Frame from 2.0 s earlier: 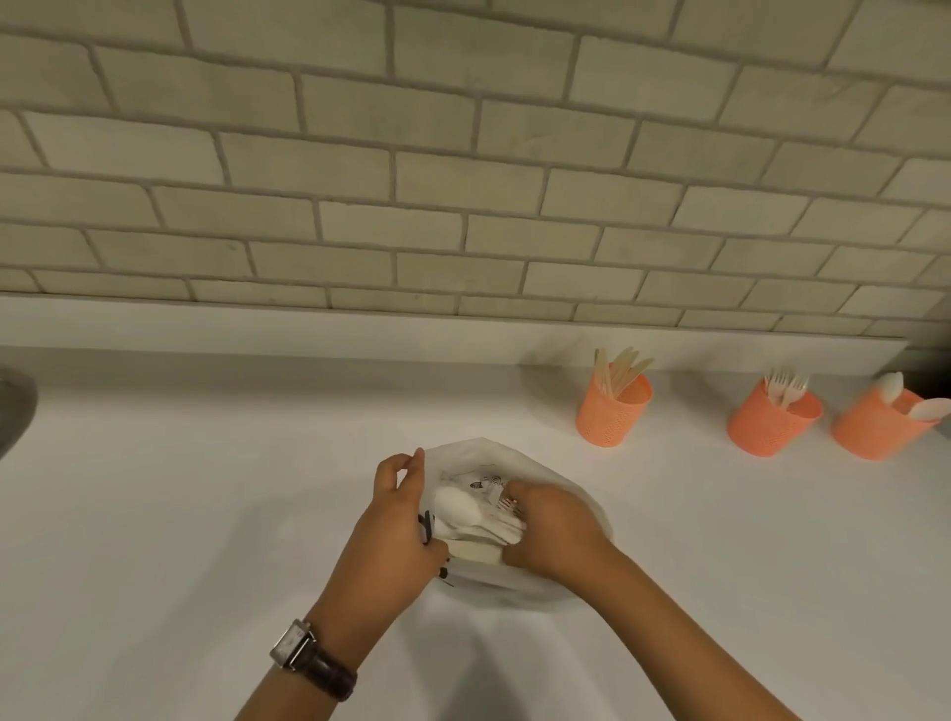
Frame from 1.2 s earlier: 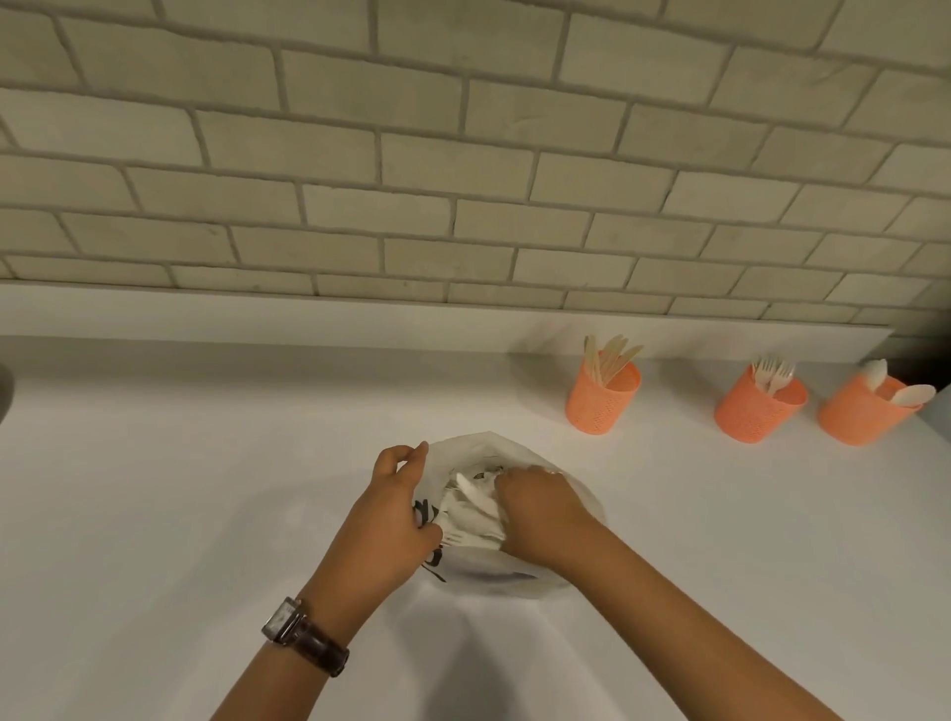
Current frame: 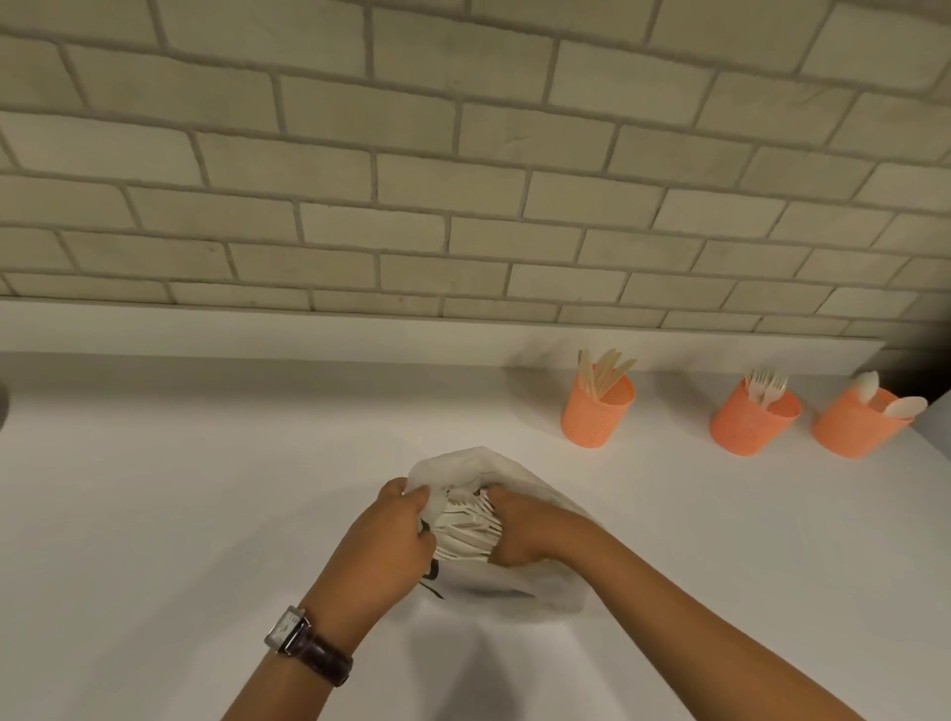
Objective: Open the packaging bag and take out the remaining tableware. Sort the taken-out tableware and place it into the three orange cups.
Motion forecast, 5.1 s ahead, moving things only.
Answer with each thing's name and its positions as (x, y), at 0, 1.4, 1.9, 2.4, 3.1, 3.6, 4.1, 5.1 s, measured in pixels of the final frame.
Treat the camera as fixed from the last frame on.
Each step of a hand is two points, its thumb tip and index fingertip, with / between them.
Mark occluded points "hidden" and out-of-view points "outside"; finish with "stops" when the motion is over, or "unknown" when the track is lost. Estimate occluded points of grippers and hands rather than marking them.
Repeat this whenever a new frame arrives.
translucent plastic bag: (493, 535) (451, 514) (436, 526) stops
bunch of white plastic cutlery: (468, 528) (573, 438) (636, 507) (812, 532) (947, 524) outside outside outside
white plastic fork: hidden (556, 447) (616, 494) (785, 517) (912, 506) (875, 395) (790, 395) hidden
white plastic spoon: hidden (598, 440) (662, 495) (830, 520) (947, 512) outside outside outside
white plastic spoon: hidden (581, 380) (667, 444) (829, 467) (941, 457) outside outside outside
left hand: (425, 517)/(429, 476) (389, 493)/(373, 429) (419, 474)/(425, 425) (797, 535)/(798, 528) (909, 506)/(932, 501) (865, 394)/(875, 392) (785, 394)/(765, 384) outside
right hand: (488, 560)/(484, 499) (551, 465)/(537, 445) (604, 507)/(596, 486) (777, 531)/(763, 515) (927, 520)/(884, 494) outside/(944, 490) outside outside/(917, 460)

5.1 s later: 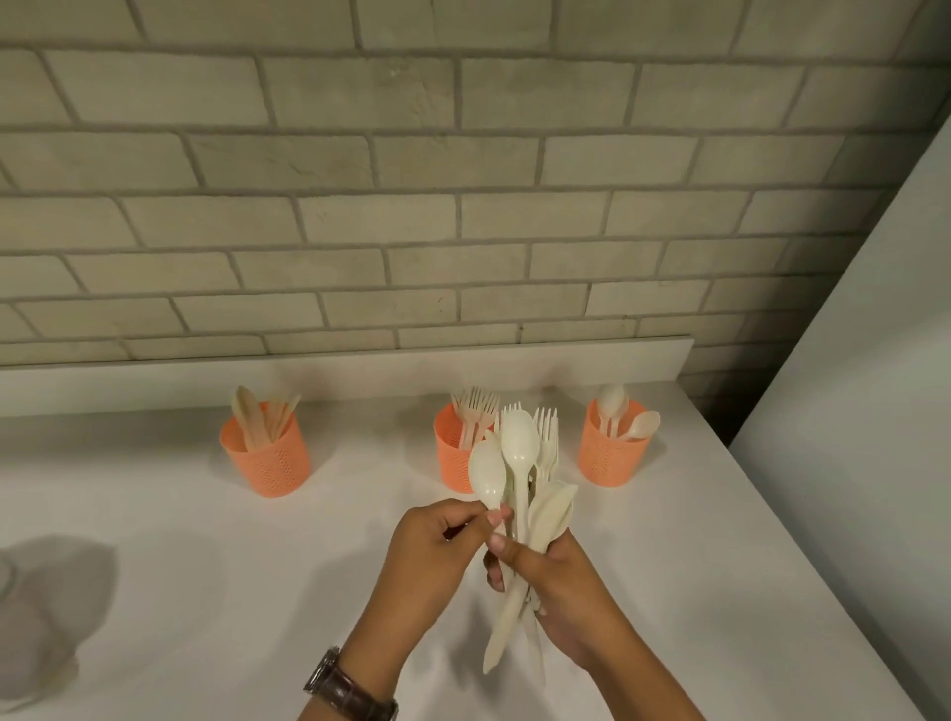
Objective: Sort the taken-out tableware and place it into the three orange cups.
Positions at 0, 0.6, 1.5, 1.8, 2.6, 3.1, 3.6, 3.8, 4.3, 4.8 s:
bunch of white plastic cutlery: (526, 528) (697, 539) (689, 528) (708, 533) (741, 534) (699, 531) (718, 537) (717, 533) (635, 511) (399, 527)
white plastic spoon: (493, 505) (601, 368) hidden hidden hidden hidden hidden hidden hidden hidden
white plastic spoon: (522, 491) (695, 509) (684, 487) (670, 454) (637, 416) hidden hidden hidden hidden hidden
white plastic spoon: hidden hidden hidden hidden (727, 534) (681, 524) (615, 387) (615, 388) hidden hidden
white plastic knife: hidden hidden hidden hidden (716, 478) (669, 468) (702, 506) (701, 504) (610, 490) (300, 490)
left hand: (499, 509)/(518, 524) (596, 358)/(591, 363) (693, 490)/(683, 479) (679, 450)/(679, 447) (629, 421)/(608, 408) (686, 514)/(670, 508) (606, 367)/(598, 367) (608, 364)/(601, 361) (597, 473)/(600, 482) (288, 470)/(289, 472)
right hand: (482, 544)/(482, 512) (654, 525)/(656, 534) (651, 524)/(647, 495) (675, 521)/(663, 506) (719, 534)/(700, 509) (690, 555)/(650, 502) (697, 537)/(685, 518) (694, 535)/(685, 520) (610, 518)/(604, 511) (372, 532)/(367, 535)

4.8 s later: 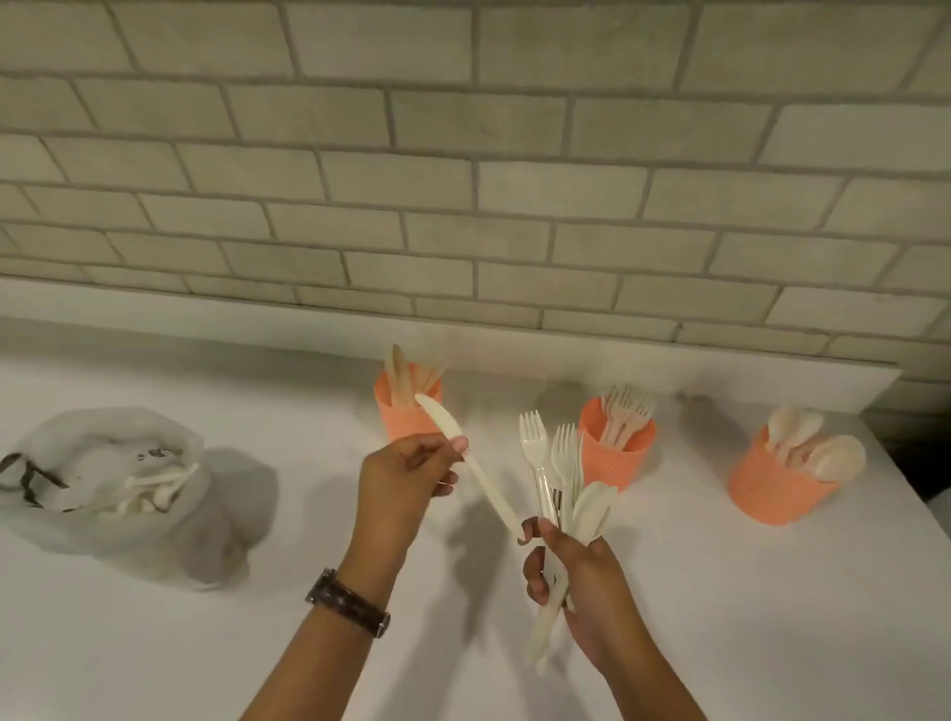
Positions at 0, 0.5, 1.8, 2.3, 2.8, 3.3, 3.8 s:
bunch of white plastic cutlery: (562, 523) (483, 488) (487, 482) (503, 483) (564, 509) (795, 550) (945, 582)
white plastic knife: (470, 464) (395, 383) hidden hidden hidden hidden hidden
white plastic knife: (565, 572) (482, 531) (413, 399) (402, 384) hidden hidden hidden
white plastic spoon: hidden hidden (491, 489) (506, 493) (563, 524) (804, 559) (817, 409)
white plastic fork: (542, 479) (473, 444) (483, 432) (501, 433) (570, 452) (795, 485) (934, 539)
left hand: (461, 441)/(460, 443) (394, 362)/(383, 359) (401, 385)/(397, 386) (392, 388)/(378, 368) (561, 525)/(551, 513) (809, 562)/(811, 564) (817, 401)/(810, 402)
right hand: (532, 521)/(527, 522) (462, 484)/(459, 471) (426, 507)/(468, 459) (439, 508)/(482, 464) (512, 533)/(551, 480) (718, 570)/(767, 530) (904, 559)/(916, 566)

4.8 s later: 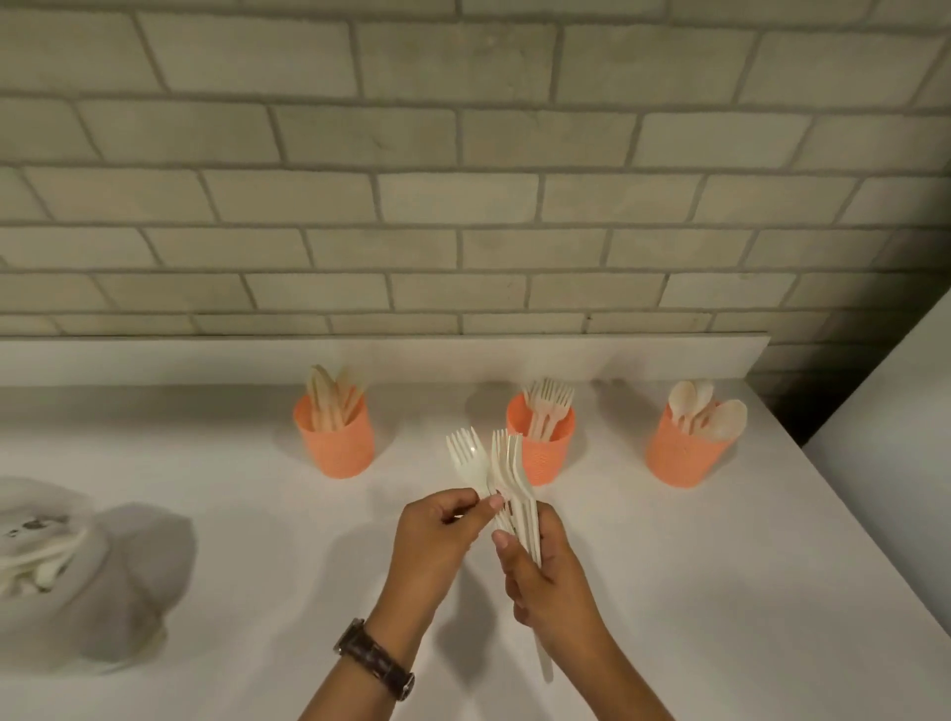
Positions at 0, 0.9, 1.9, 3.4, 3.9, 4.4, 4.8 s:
translucent plastic bag: (62, 577) (62, 577) (62, 577) (62, 577) (62, 577) outside outside
bunch of white plastic cutlery: (523, 528) (572, 523) (570, 481) (524, 414) hidden hidden hidden
white plastic fork: (486, 495) (528, 368) hidden hidden hidden hidden hidden
left hand: (502, 494)/(494, 522) (535, 369)/(532, 371) (580, 469)/(577, 477) (303, 493)/(316, 481) outside outside outside
right hand: (495, 531)/(497, 512) (562, 511)/(555, 520) (536, 528)/(580, 459) (448, 497)/(448, 460) (88, 638)/(66, 614) outside (22, 673)/(85, 594)

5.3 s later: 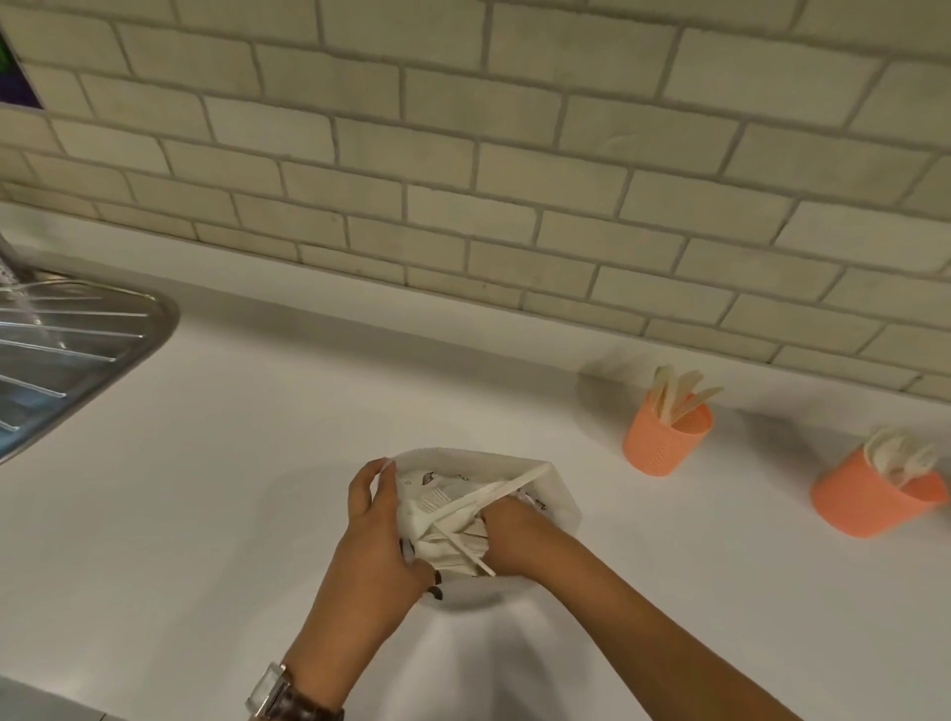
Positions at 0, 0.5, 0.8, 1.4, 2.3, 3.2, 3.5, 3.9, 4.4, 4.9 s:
translucent plastic bag: (475, 523) (478, 520) (476, 524) (487, 525) (473, 514) (518, 520) stops
bunch of white plastic cutlery: hidden (478, 524) (466, 540) (463, 535) (563, 449) (913, 600) outside outside outside outside
pair of white plastic knives: hidden hidden hidden hidden (537, 428) (836, 530) (926, 536) (741, 375) (717, 402) hidden
white plastic knife: hidden hidden hidden hidden (558, 395) (915, 496) outside outside outside outside
white plastic spoon: hidden hidden hidden hidden hidden hidden hidden hidden (945, 544) outside
left hand: (431, 559)/(400, 456) (429, 552)/(392, 450) (426, 544)/(401, 445) (432, 554)/(418, 457) (425, 516)/(399, 433) (844, 551)/(856, 556) (932, 548)/outside (754, 380)/(741, 371) (737, 421)/(691, 385) (946, 532)/outside
right hand: (475, 559)/(477, 520) (501, 529)/(484, 514) (499, 547)/(503, 544) (485, 547)/(496, 521) (531, 446)/(534, 479) (875, 573)/(839, 573) outside/(925, 578) (950, 571)/(938, 549) outside/(926, 552) outside/(934, 573)

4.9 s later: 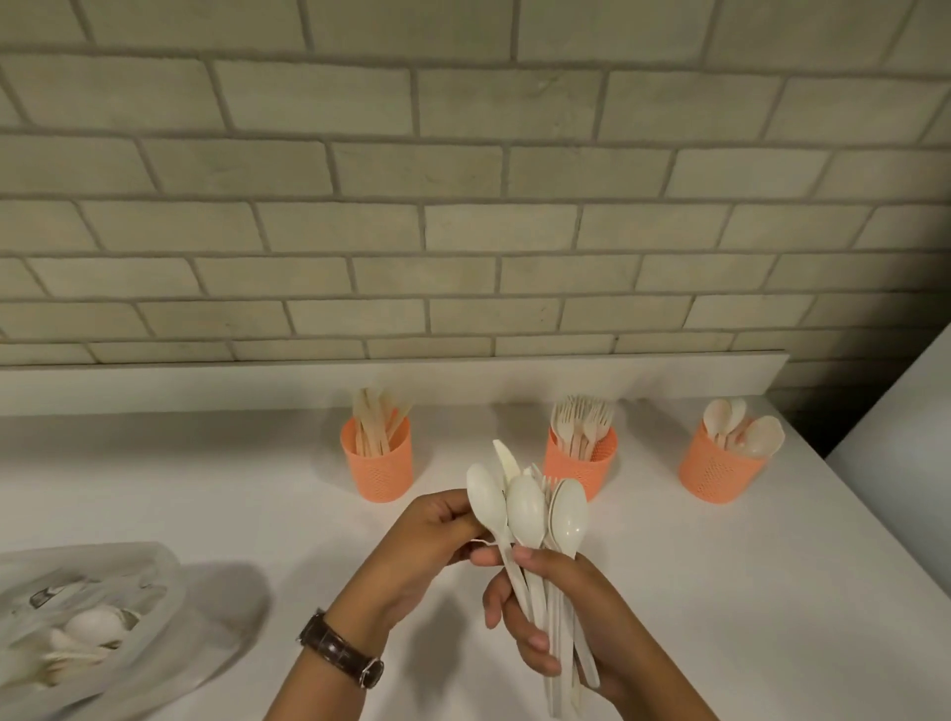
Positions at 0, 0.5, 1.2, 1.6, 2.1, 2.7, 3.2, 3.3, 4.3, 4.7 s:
bunch of white plastic cutlery: (544, 568) (549, 591) (546, 578) (541, 559) (548, 561) (692, 593) (906, 583) (916, 576) (896, 563) (913, 559)
white plastic knife: (511, 476) (505, 512) (391, 409) (355, 406) hidden hidden hidden hidden hidden hidden
white plastic spoon: (504, 543) (492, 574) (492, 553) (499, 535) (497, 531) (628, 542) (739, 395) (743, 401) hidden hidden
white plastic spoon: (530, 547) (531, 559) (528, 548) (527, 529) (533, 532) (679, 558) (891, 549) (894, 542) (814, 493) (754, 393)
left hand: (500, 514)/(521, 518) (514, 516)/(524, 527) (361, 377)/(380, 364) (340, 394)/(346, 389) (413, 475)/(418, 465) (636, 548)/(636, 550) (746, 391)/(738, 395) (749, 395)/(739, 400) (811, 481)/(810, 483) (756, 386)/(751, 388)
right hand: (512, 559)/(466, 567) (512, 556)/(454, 583) (501, 552)/(476, 562) (494, 539)/(477, 548) (516, 545)/(487, 540) (658, 552)/(629, 541) (870, 550)/(846, 554) (878, 543)/(852, 548) (854, 531)/(811, 520) (883, 543)/(821, 523)

